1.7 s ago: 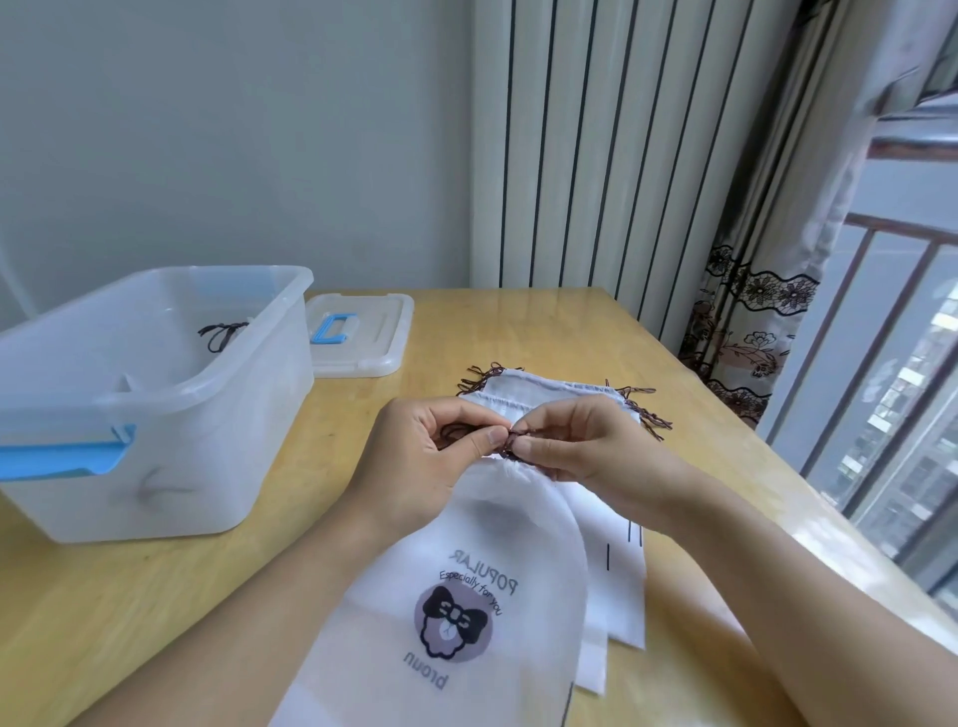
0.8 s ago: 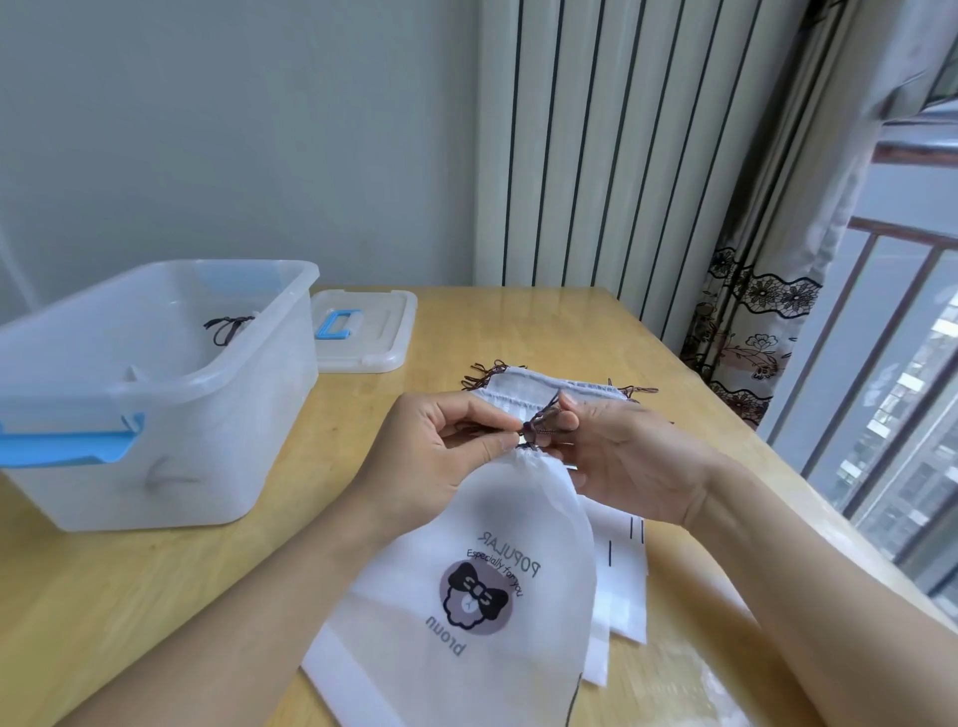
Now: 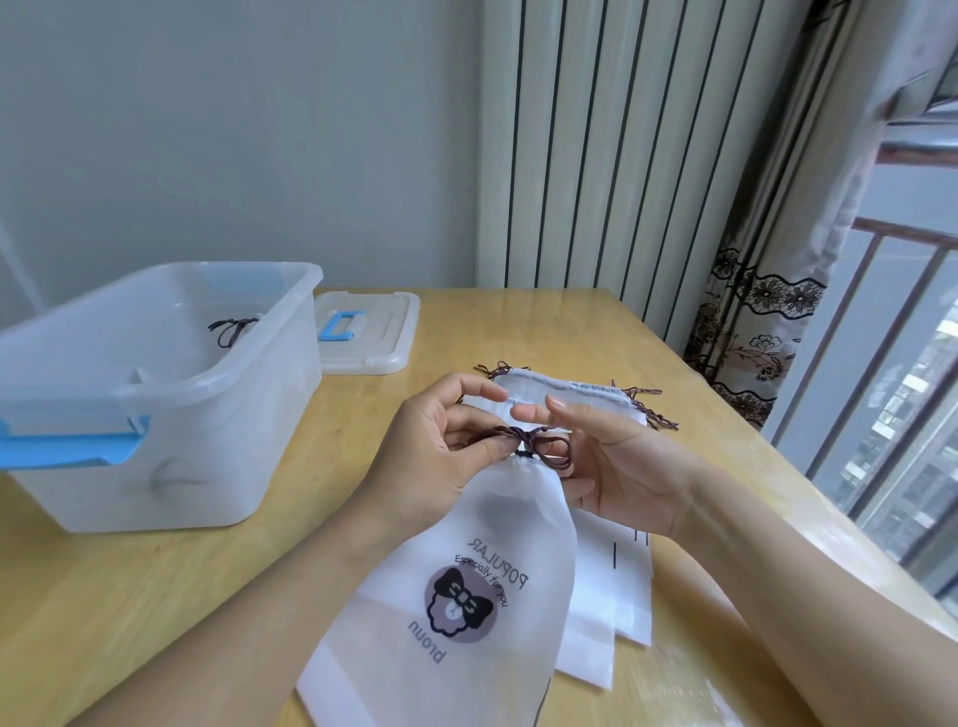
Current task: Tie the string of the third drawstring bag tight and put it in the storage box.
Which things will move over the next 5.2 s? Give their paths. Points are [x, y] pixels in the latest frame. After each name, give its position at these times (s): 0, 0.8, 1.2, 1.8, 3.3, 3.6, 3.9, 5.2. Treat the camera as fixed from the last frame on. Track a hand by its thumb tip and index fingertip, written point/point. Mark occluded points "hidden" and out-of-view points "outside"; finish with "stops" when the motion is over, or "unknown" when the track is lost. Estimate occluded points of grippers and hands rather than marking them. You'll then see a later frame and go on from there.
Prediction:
white drawstring bag with bow print: [461, 588] [461, 582] [463, 582] [464, 591] [503, 595] [500, 595] [481, 584] [498, 590]
left hand: [514, 443]/[505, 402] [505, 438]/[519, 417] [510, 441]/[526, 421] [510, 443]/[517, 429] [518, 434]/[531, 443] [512, 430]/[523, 459] [492, 421]/[500, 425] [516, 433]/[525, 456]
right hand: [536, 407]/[509, 417] [549, 427]/[523, 419] [537, 430]/[522, 446] [514, 465]/[520, 452] [518, 407]/[515, 438] [518, 418]/[518, 444] [528, 414]/[536, 446] [525, 424]/[531, 445]

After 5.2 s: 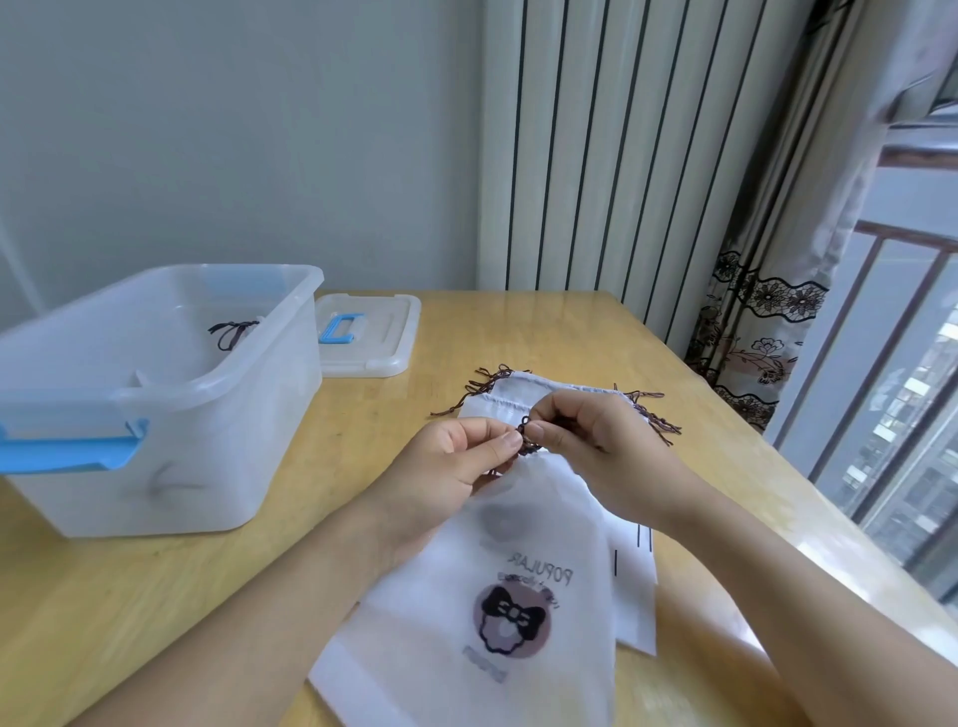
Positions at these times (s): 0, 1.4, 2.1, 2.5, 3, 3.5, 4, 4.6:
white drawstring bag with bow print: [500, 597] [492, 592] [510, 577] [505, 580] [524, 576] [542, 390] [200, 275] [187, 370]
left hand: [519, 437]/[527, 460] [480, 410]/[494, 429] [462, 412]/[466, 424] [457, 416]/[462, 433] [450, 409]/[452, 425] [415, 352]/[422, 338] [43, 278]/[47, 243] [105, 423]/[113, 428]
right hand: [528, 427]/[534, 449] [528, 425]/[532, 451] [559, 411]/[541, 417] [544, 446]/[543, 455] [546, 410]/[543, 435] [583, 351]/[560, 369] [237, 183]/[269, 185] [145, 320]/[199, 387]

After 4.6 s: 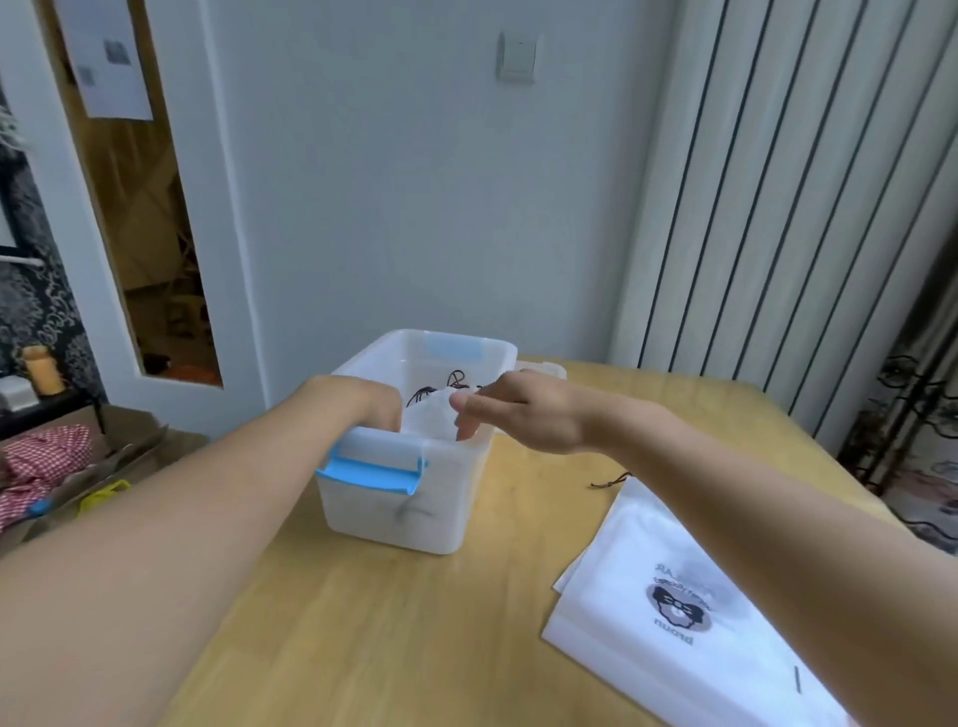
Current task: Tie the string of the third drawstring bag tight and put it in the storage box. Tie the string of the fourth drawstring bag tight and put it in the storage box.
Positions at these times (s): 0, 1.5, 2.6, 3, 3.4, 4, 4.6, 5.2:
white drawstring bag with bow print: [431, 420] [459, 420] hidden hidden hidden hidden hidden hidden
white drawstring bag with bow print: [681, 600] [671, 652] [688, 610] [697, 612] [732, 706] [722, 724] outside outside
left hand: [371, 450]/[371, 454] [613, 485]/[576, 514] [504, 425]/[514, 448] [592, 438]/[604, 445] [619, 467]/[607, 424] [638, 497]/[610, 427] [737, 548]/[737, 559] [725, 515]/[755, 547]
right hand: [449, 391]/[458, 440] [733, 507]/[773, 547] [890, 480]/[909, 514] [711, 558]/[719, 520] [736, 575]/[710, 558] [714, 596]/[714, 615] [724, 503]/[682, 466] [734, 478]/[711, 467]

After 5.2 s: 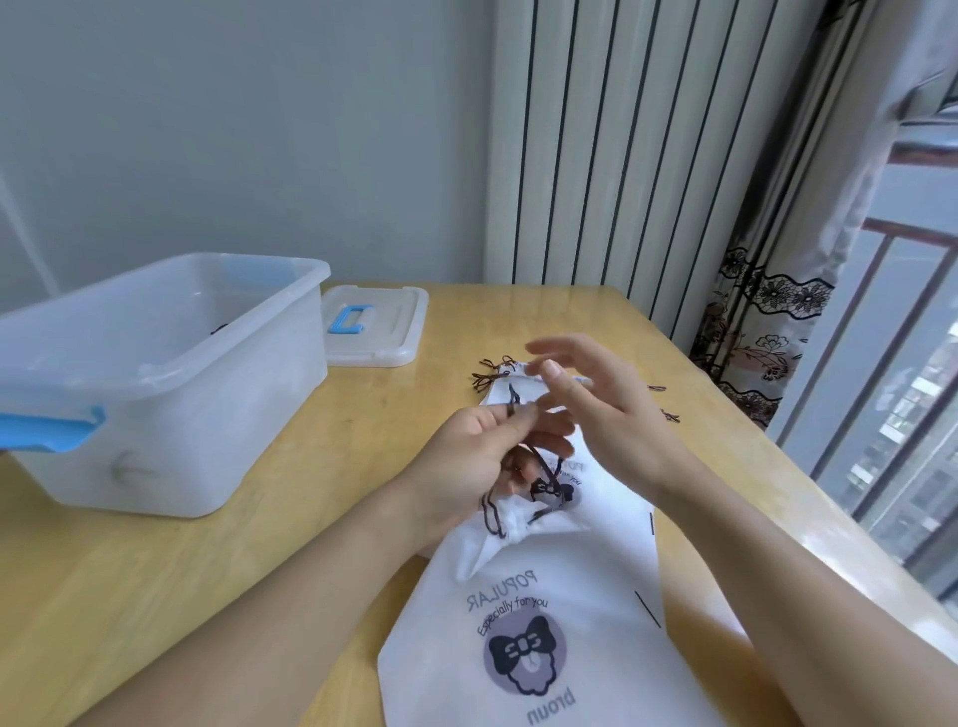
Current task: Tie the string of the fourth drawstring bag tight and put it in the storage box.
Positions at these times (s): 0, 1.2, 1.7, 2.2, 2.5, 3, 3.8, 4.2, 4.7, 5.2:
white drawstring bag with bow print: [524, 637] [525, 612] [526, 616] [520, 642] [522, 546] [520, 538] [474, 543] [500, 602] [490, 613] [485, 617]
left hand: [539, 406]/[568, 433] [478, 370]/[522, 369] [465, 356]/[504, 371] [477, 357]/[525, 371] [402, 338]/[416, 371] [464, 397]/[453, 388] [483, 357]/[485, 404] [512, 414]/[531, 442] [524, 404]/[514, 455] [519, 413]/[514, 459]
right hand: [542, 365]/[524, 359] [512, 401]/[490, 435] [512, 407]/[497, 399] [537, 364]/[481, 386] [609, 355]/[596, 337] [517, 468]/[529, 457] [541, 395]/[571, 445] [528, 406]/[532, 430] [522, 420]/[522, 422] [522, 423]/[513, 422]

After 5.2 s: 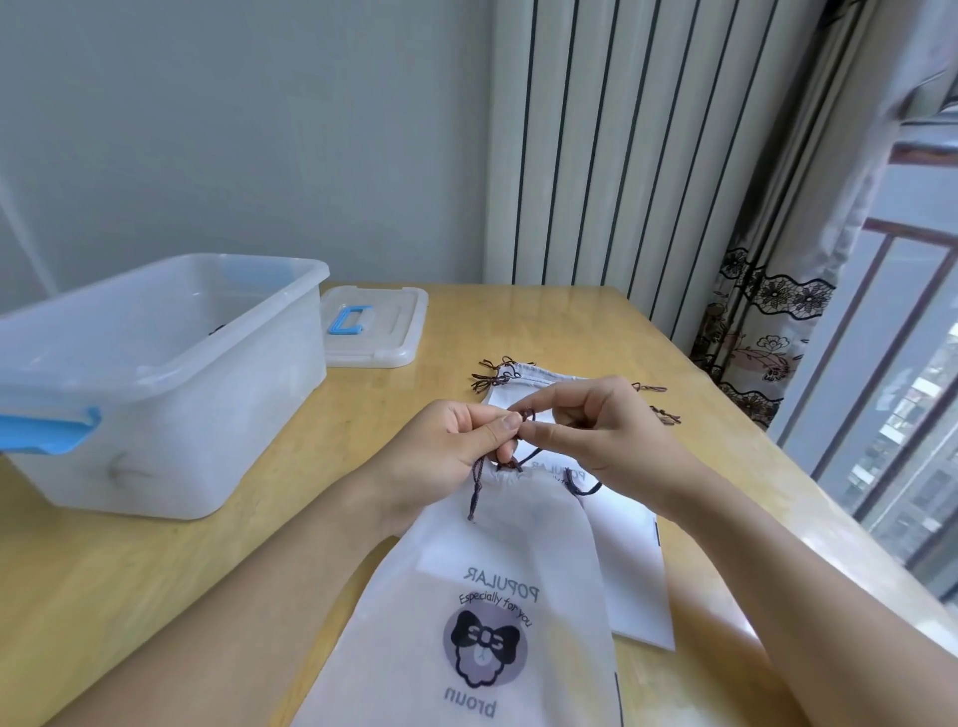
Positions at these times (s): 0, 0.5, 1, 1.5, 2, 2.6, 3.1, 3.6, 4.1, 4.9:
white drawstring bag with bow print: [485, 621] [491, 621] [495, 615] [515, 614] [532, 633] [530, 640] [531, 608] [529, 616] [507, 606] [497, 592]
left hand: [519, 414]/[514, 460] [527, 427]/[530, 464] [526, 421]/[522, 411] [518, 430]/[530, 426] [541, 440]/[544, 450] [517, 422]/[526, 458] [483, 385]/[527, 424] [489, 398]/[538, 434] [520, 406]/[524, 422] [515, 415]/[508, 413]
right hand: [522, 425]/[513, 423] [539, 396]/[549, 413] [543, 392]/[552, 403] [556, 382]/[546, 361] [540, 413]/[517, 398] [530, 414]/[502, 400] [528, 419]/[532, 428] [519, 430]/[545, 453] [521, 429]/[514, 435] [519, 444]/[526, 446]

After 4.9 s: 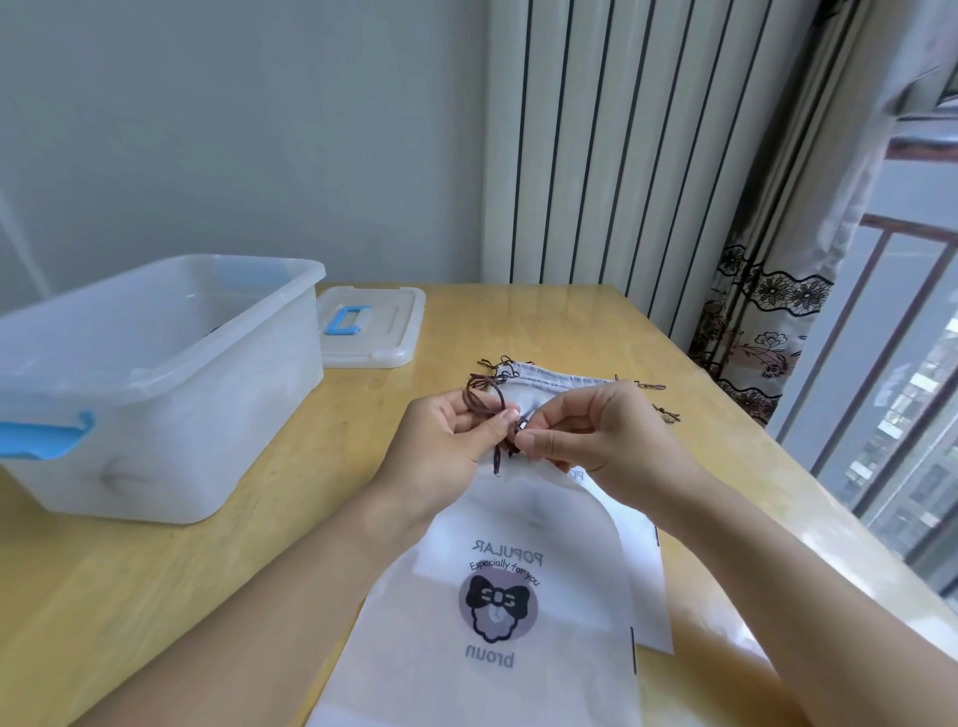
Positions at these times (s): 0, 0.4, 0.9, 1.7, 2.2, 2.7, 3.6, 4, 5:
white drawstring bag with bow print: [497, 594] [519, 603] [528, 603] [483, 591] [503, 596] [507, 594] [509, 593] [533, 603] [489, 609]
left hand: [514, 415]/[507, 413] [512, 417]/[509, 421] [518, 421]/[521, 411] [508, 412]/[513, 405] [517, 418]/[523, 418] [515, 412]/[520, 422] [517, 415]/[527, 409] stops
right hand: [518, 444]/[525, 446] [514, 450]/[525, 459] [512, 441]/[537, 436] [532, 429]/[513, 404] [542, 428]/[532, 422] [535, 416]/[522, 434] [519, 432]/[541, 444] [528, 427]/[513, 443] [550, 426]/[556, 430]

